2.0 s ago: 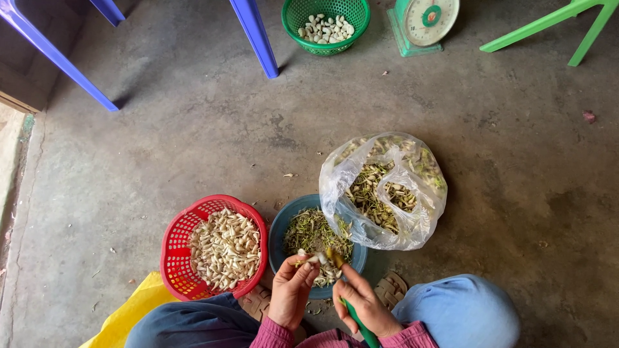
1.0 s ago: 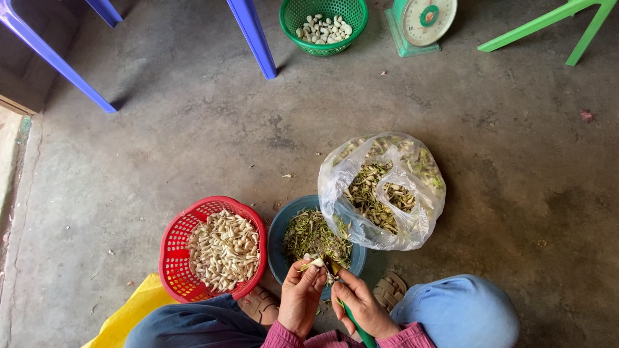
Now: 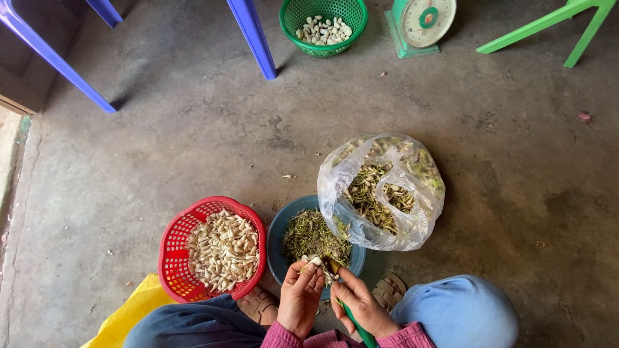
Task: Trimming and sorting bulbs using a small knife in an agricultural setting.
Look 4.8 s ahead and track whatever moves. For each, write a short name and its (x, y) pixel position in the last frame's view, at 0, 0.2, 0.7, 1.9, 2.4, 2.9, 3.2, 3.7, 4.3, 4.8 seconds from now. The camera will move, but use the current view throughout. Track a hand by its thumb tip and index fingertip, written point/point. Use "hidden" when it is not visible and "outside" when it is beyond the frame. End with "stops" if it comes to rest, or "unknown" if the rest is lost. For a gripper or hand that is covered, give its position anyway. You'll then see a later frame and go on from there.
small green-handled knife: (341, 299) (341, 298) (346, 297) (367, 299) (363, 295) (359, 292) (356, 299) (349, 305) (353, 298) (352, 301)
left hand: (307, 269)/(306, 264) (309, 270)/(307, 265) (305, 267)/(300, 261) (299, 269)/(300, 273) (313, 270)/(313, 264) (322, 271)/(315, 272) (325, 280)/(326, 269) (317, 286)/(318, 256) (319, 278)/(320, 266) (320, 279)/(320, 271)
right hand: (335, 285)/(321, 266) (335, 285)/(323, 261) (336, 280)/(335, 249) (362, 291)/(352, 263) (355, 288)/(345, 261) (353, 283)/(344, 259) (346, 290)/(340, 257) (340, 297)/(333, 263) (348, 285)/(334, 261) (348, 292)/(331, 264)

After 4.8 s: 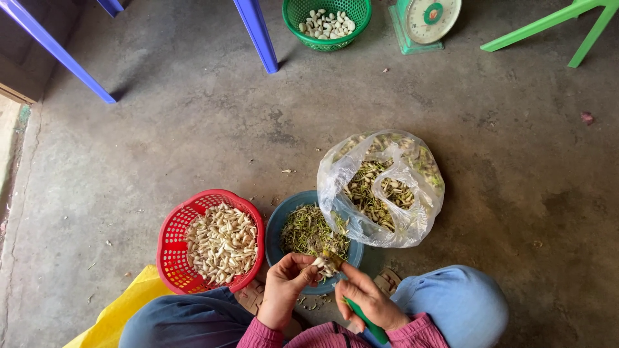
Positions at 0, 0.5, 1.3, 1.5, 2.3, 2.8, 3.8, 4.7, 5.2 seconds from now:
left hand: (314, 270)/(314, 262) (314, 271)/(314, 265) (315, 272)/(315, 262) (313, 271)/(315, 262) (308, 268)/(311, 259) (310, 264)/(305, 254) (310, 263)/(312, 253) stops
right hand: (342, 283)/(325, 256) (341, 282)/(324, 264) (336, 287)/(327, 255) (342, 279)/(327, 265) (342, 277)/(329, 255) (343, 276)/(331, 251) (334, 282)/(329, 249) (341, 270)/(335, 249) (340, 277)/(325, 254)

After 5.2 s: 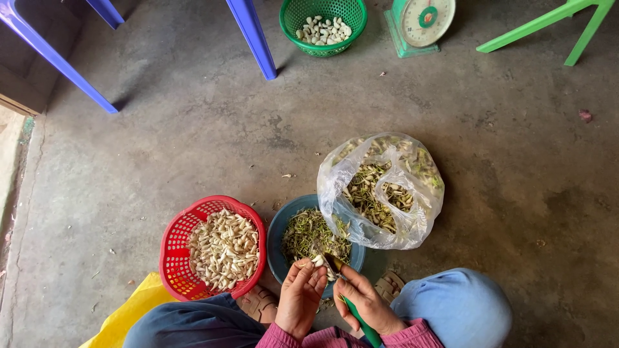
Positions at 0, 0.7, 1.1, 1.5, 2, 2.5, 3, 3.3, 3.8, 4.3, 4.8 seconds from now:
white bulb with stem: hidden hidden hidden hidden hidden hidden hidden (306, 257) (314, 271) stops
left hand: (306, 266)/(309, 261) (309, 267)/(315, 262) (310, 269)/(316, 267) (304, 265)/(304, 263) (317, 275)/(319, 272) (318, 287)/(318, 292) (297, 263)/(295, 266) (314, 259)/(310, 259) (313, 278)/(312, 271) stops
right hand: (340, 282)/(325, 259) (339, 281)/(331, 251) (337, 283)/(323, 263) (342, 277)/(337, 256) (330, 291)/(324, 263) (335, 281)/(334, 258) (338, 281)/(333, 264) (342, 279)/(332, 261) (338, 288)/(323, 266) (338, 293)/(320, 271) (339, 292)/(322, 272)

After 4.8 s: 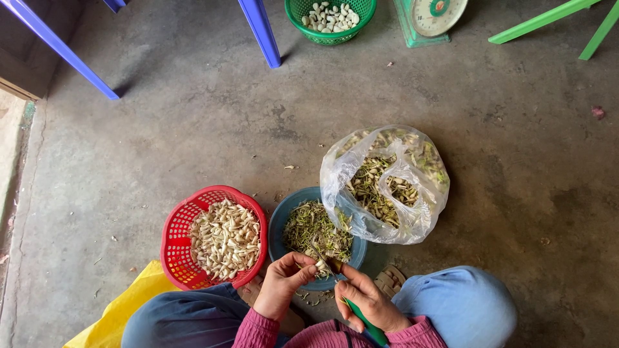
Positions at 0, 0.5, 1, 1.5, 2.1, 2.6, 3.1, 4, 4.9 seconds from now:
left hand: (313, 270)/(313, 265) (316, 273)/(317, 268) (311, 269)/(316, 262) (316, 276)/(316, 262) (310, 268)/(318, 262) (307, 265)/(314, 262) (311, 268)/(311, 259) (304, 261)/(309, 260) (308, 264)/(312, 267)

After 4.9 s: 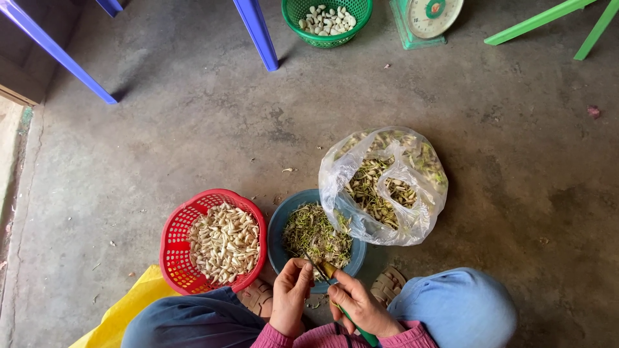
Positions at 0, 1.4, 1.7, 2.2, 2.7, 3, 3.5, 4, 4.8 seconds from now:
white bulb with stem: (309, 263) (312, 265) (310, 268) (314, 269) (313, 270) (314, 269) (322, 270) stops
left hand: (308, 267)/(311, 270) (311, 272)/(313, 273) (309, 270)/(313, 275) (308, 269)/(315, 274) (312, 273)/(317, 274) (308, 271)/(317, 269) (317, 276)/(325, 266) stops
right hand: (330, 290)/(319, 268) (333, 285)/(324, 263) (328, 291)/(324, 260) (335, 288)/(324, 262) (335, 291)/(324, 266) (333, 293)/(328, 257) (335, 290)/(328, 261) (338, 287)/(330, 259) (343, 288)/(335, 258)

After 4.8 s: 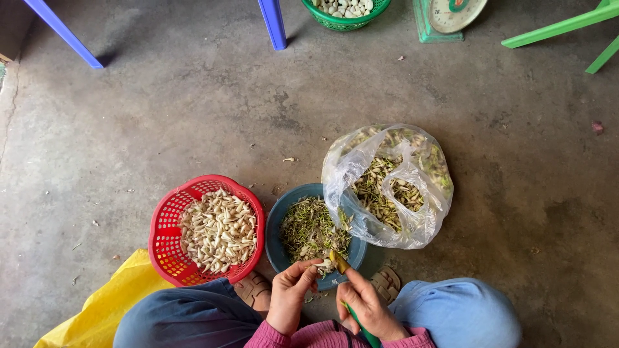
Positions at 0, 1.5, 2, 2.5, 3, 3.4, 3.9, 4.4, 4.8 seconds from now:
white bulb with stem: (320, 265) (310, 264) (319, 263) (316, 264) (316, 262) (313, 260) (314, 263) (314, 261) (310, 255)
left hand: (314, 271)/(322, 263) (316, 267)/(312, 253) (315, 267)/(317, 257) stops
right hand: (341, 288)/(334, 257) (332, 292)/(324, 267) (336, 284)/(325, 262) (335, 287)/(323, 264) (336, 285)/(323, 267) (346, 274)/(344, 243) (336, 285)/(321, 262) (337, 282)/(326, 267) (333, 280)/(330, 247)

